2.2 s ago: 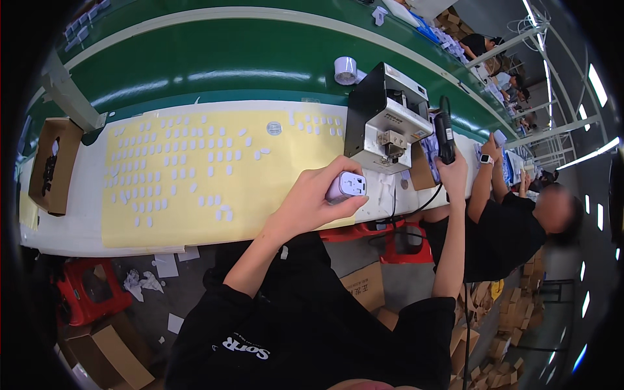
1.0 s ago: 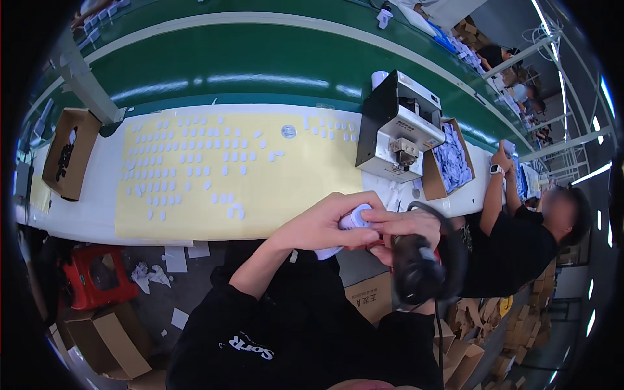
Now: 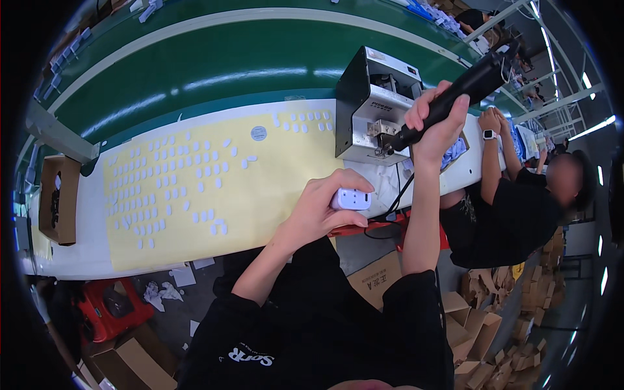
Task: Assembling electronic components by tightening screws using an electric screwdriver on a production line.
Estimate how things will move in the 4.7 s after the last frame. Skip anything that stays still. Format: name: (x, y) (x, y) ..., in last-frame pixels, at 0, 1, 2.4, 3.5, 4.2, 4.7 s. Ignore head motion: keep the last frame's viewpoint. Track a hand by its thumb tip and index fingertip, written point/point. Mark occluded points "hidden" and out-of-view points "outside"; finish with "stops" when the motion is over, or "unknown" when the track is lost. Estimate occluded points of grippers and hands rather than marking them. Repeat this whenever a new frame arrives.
black electric screwdriver: (450, 99) (490, 154) (448, 96) (454, 98) (502, 135) (515, 150)
right hand: (468, 98)/(438, 92) (574, 235)/(514, 136) (463, 93)/(435, 87) (460, 96)/(433, 84) (543, 162)/(482, 117) (598, 235)/(516, 126)

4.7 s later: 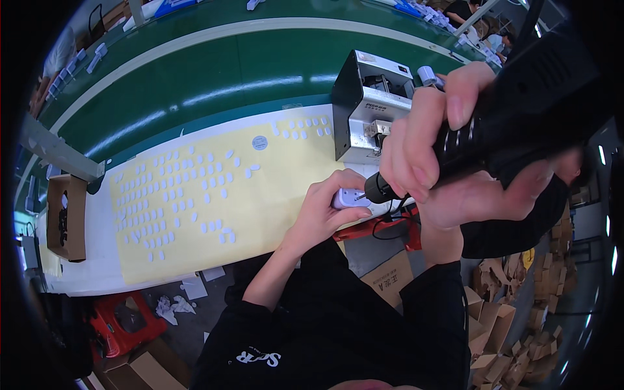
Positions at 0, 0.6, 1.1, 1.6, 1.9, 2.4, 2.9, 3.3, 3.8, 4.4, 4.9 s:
black electric screwdriver: (492, 127) (484, 119) (513, 146) (521, 189) (465, 158) (448, 141) (453, 145) (452, 145) (455, 149) (458, 154) (459, 156)
lavender handheld fan: (347, 199) (344, 197) (348, 198) (351, 199) (357, 241) (200, 81) (317, 53) stops
lavender plastic end cap: (354, 198) (351, 200) (352, 198) (352, 197) (345, 226) hidden hidden hidden hidden hidden hidden
right hand: (593, 199)/(490, 103) (533, 185)/(415, 103) (549, 248)/(487, 145) (532, 270)/(505, 177) (468, 171)/(447, 148) (439, 147)/(428, 139) (438, 154)/(425, 145) (438, 152)/(424, 146) unknown

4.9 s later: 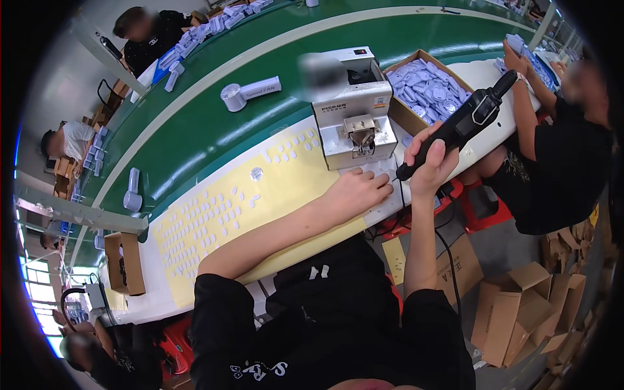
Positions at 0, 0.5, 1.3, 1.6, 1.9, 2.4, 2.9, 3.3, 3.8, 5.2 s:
black electric screwdriver: (456, 129) (448, 115) (448, 121) (480, 112) (426, 80) (435, 72) (397, 130) (347, 156) (328, 170) (384, 94)
lavender handheld fan: (133, 191) (133, 191) (152, 168) (146, 188) (173, 243) (260, 221) (288, 218) (307, 221) (305, 228) (319, 221)
lavender plastic end cap: hidden hidden hidden hidden hidden hidden (356, 195) (329, 211) (326, 226) (324, 219)
left hand: (380, 197)/(382, 190) (327, 64)/(334, 44) (156, 174)/(147, 169) (148, 182)/(136, 176) (191, 237)/(176, 216) (290, 207)/(295, 168) (340, 227)/(312, 192) (341, 250)/(321, 202) (346, 252)/(325, 209) (339, 238)/(332, 208)
right hand: (439, 137)/(428, 135) (428, 127)/(420, 121) (437, 126)/(429, 119) (453, 110)/(453, 116) (423, 104)/(430, 94) (435, 96)/(445, 93) (353, 183)/(364, 172) (331, 206)/(339, 198) (318, 231)/(330, 200) (378, 105)/(366, 104)

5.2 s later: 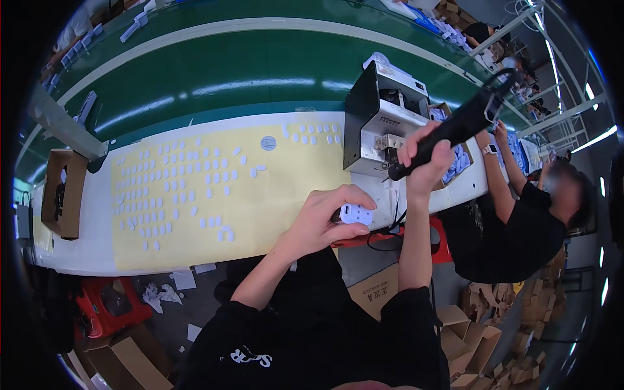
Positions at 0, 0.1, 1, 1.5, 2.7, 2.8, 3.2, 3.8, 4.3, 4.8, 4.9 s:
black electric screwdriver: (450, 135) (468, 144) (506, 178) (514, 169) (505, 199) (506, 200) (507, 197) (490, 181) (489, 179) (502, 190) (498, 154)
right hand: (449, 142)/(424, 131) (475, 155)/(443, 135) (539, 214)/(495, 159) (558, 237)/(495, 157) (537, 297)/(495, 180) (538, 298)/(496, 181) (539, 294)/(492, 181) (552, 265)/(482, 164) (549, 274)/(496, 176) (540, 237)/(498, 157) (523, 184)/(483, 132)

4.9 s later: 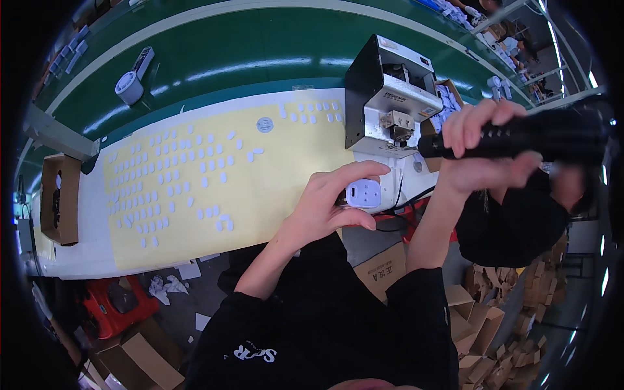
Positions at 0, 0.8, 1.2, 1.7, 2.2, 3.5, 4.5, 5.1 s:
black electric screwdriver: (517, 138) (465, 93) (494, 131) (533, 169) (529, 175) (468, 154) (482, 57) (481, 55)
lavender handheld fan: (355, 194) (353, 197) (353, 198) (353, 197) (353, 199) (304, 240) (162, 63) (202, 45)
lavender handheld fan: (134, 78) (134, 78) (134, 78) (134, 78) (134, 78) (134, 78) (134, 78) (271, 42)
lavender plastic end cap: (363, 193) (362, 196) (362, 197) (362, 197) (361, 199) (336, 259) hidden hidden
left hand: (382, 228)/(378, 179) (377, 221)/(374, 188) (379, 220)/(374, 186) (377, 222)/(371, 188) (378, 222)/(369, 189) (356, 283)/(353, 242) (203, 45)/(191, 38) (271, 35)/(250, 27)
right hand: (543, 173)/(500, 114) (478, 91)/(448, 86) (522, 149)/(474, 119) (573, 232)/(521, 142) (452, 240)/(499, 177) (465, 162)/(442, 150) (461, 53)/(461, 54) (454, 56)/(448, 57)

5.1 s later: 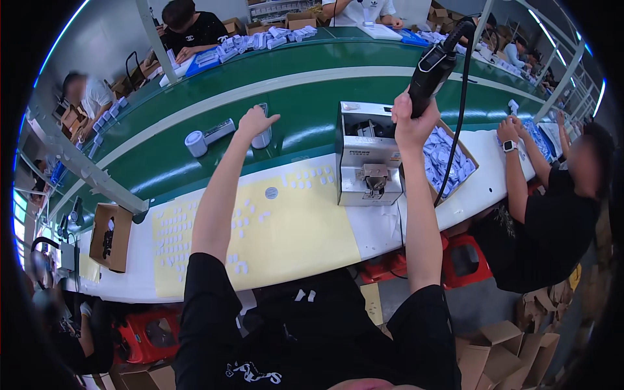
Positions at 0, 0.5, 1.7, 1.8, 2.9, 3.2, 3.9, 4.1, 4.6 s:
black electric screwdriver: (428, 80) (436, 83) (443, 144) (442, 155) (438, 174) (383, 270) (365, 305) (374, 312) (435, 135)
lavender handheld fan: (260, 129) (271, 106) (319, 243) (320, 243) (297, 237) (302, 250) (320, 254) (324, 258) (326, 247)
lavender plastic end cap: hidden hidden hidden hidden (370, 184) (326, 228) (333, 251) (336, 256) (336, 246)
left hand: (275, 115)/(258, 110) (277, 92)/(271, 79) (352, 248)/(348, 225) (351, 249)/(348, 226) (335, 227)/(328, 207) (330, 247)/(337, 220) (344, 269)/(345, 241) (344, 278)/(347, 242) (348, 262)/(345, 236)
right hand: (400, 95)/(403, 96) (412, 91)/(412, 90) (440, 171)/(448, 165) (438, 171)/(447, 165) (381, 188)/(393, 191) (343, 232)/(353, 233) (347, 260)/(360, 265) (352, 270)/(367, 269) (448, 133)/(425, 124)

